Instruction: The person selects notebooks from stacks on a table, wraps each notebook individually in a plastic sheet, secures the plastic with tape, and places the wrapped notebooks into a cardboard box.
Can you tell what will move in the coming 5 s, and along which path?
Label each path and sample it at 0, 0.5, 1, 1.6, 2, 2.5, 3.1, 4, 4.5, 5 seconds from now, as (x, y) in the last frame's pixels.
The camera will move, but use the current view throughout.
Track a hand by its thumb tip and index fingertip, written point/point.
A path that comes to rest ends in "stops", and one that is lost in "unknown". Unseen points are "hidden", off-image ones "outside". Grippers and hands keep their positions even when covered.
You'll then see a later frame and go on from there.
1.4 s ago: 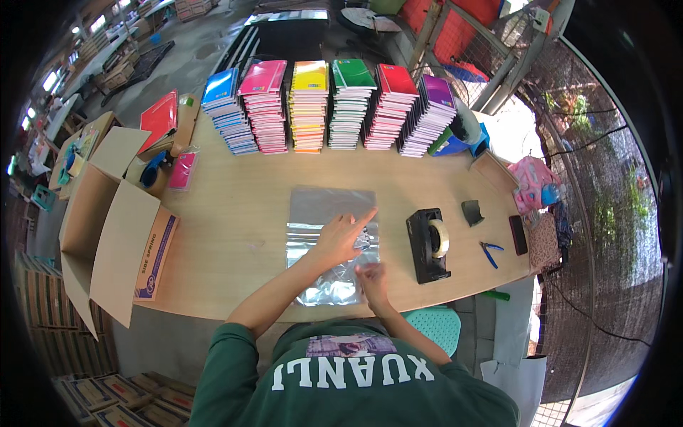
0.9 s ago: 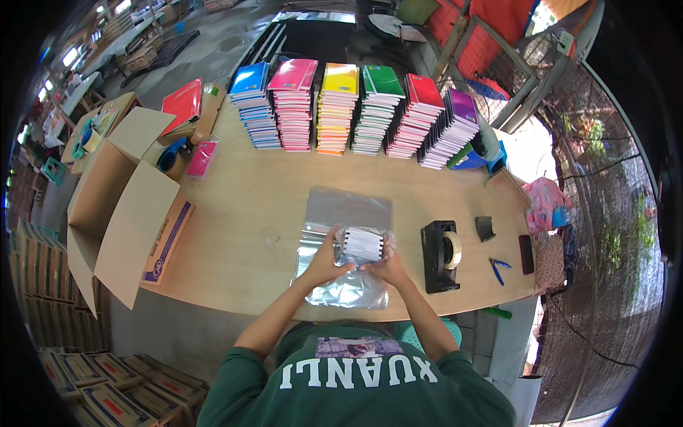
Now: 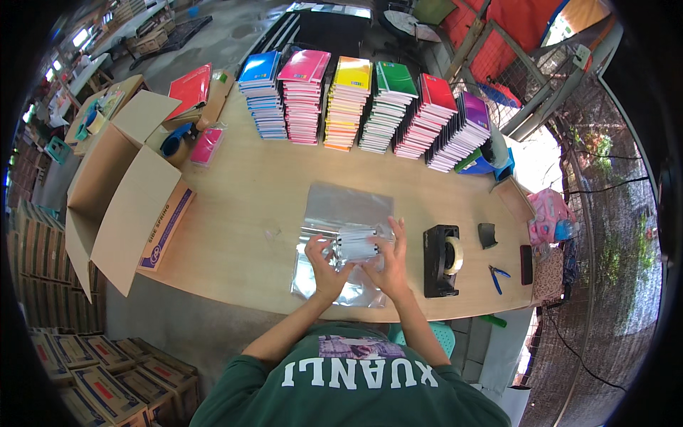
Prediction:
left hand: (358, 264)/(330, 234) (355, 269)/(332, 244) (359, 277)/(363, 256) (328, 286)/(371, 261) (358, 273)/(370, 255) (363, 255)/(356, 245) (362, 254)/(364, 243) (361, 250)/(360, 248) (361, 255)/(359, 242) (361, 285)/(387, 272)
right hand: (359, 263)/(374, 239) (372, 248)/(380, 226) (384, 233)/(391, 218) (372, 247)/(365, 242) (362, 251)/(361, 218) (365, 237)/(374, 203) (368, 263)/(365, 257) (424, 307)/(418, 310) (369, 257)/(369, 272) (397, 256)/(377, 261)

